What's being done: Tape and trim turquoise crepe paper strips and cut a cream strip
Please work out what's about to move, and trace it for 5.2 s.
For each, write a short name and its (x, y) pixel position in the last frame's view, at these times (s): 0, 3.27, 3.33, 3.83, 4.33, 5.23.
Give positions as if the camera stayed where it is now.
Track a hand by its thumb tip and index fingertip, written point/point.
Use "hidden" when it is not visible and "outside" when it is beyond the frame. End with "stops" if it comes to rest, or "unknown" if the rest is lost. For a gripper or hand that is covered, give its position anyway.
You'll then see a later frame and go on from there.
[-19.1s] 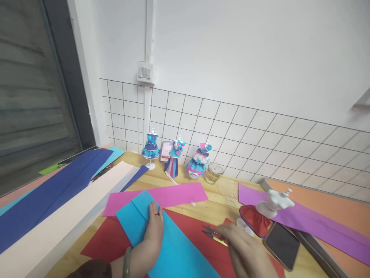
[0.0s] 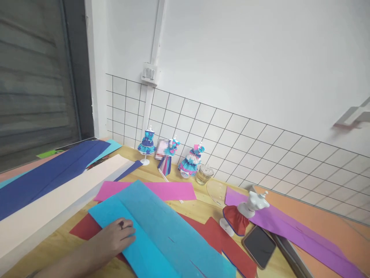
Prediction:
turquoise crepe paper sheet: (159, 236) (141, 231) (141, 231) (141, 232) (138, 233) (137, 233)
left hand: (131, 241)/(134, 245) (159, 210)/(168, 204) stops

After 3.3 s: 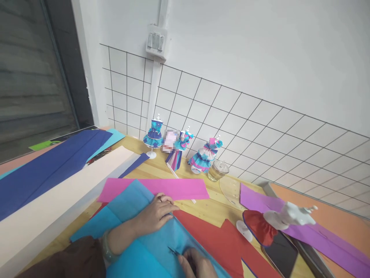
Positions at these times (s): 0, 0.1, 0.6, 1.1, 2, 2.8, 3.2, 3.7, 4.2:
turquoise crepe paper sheet: (153, 243) (153, 243) (153, 244) (150, 245) (148, 244) (147, 245) (148, 246) (147, 245) (148, 234)
small thread snips: hidden hidden hidden (172, 248) (167, 243) (166, 240) (163, 237) stops
left hand: (172, 216)/(182, 210) (172, 215)/(182, 210) (172, 215)/(182, 210) (172, 216)/(181, 210) (171, 217)/(180, 210) (172, 216)/(180, 210) (172, 217)/(181, 210) (171, 218)/(178, 206) (157, 203)/(155, 204)

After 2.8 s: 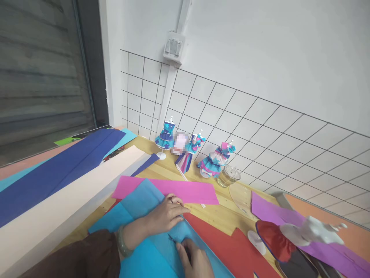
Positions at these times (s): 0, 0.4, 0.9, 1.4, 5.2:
turquoise crepe paper sheet: (159, 244) (160, 245) (159, 244) (159, 233) (172, 248)
small thread snips: (176, 242) (173, 239) (172, 237) (171, 237) (241, 253)
left hand: (183, 218)/(191, 213) (183, 219)/(192, 213) (182, 220)/(189, 208) (167, 204)/(166, 205) (143, 213)/(138, 215)
right hand: (178, 240)/(178, 255) (175, 238)/(175, 250) (175, 236)/(174, 249) (174, 235)/(174, 250) (239, 257)/(235, 246)

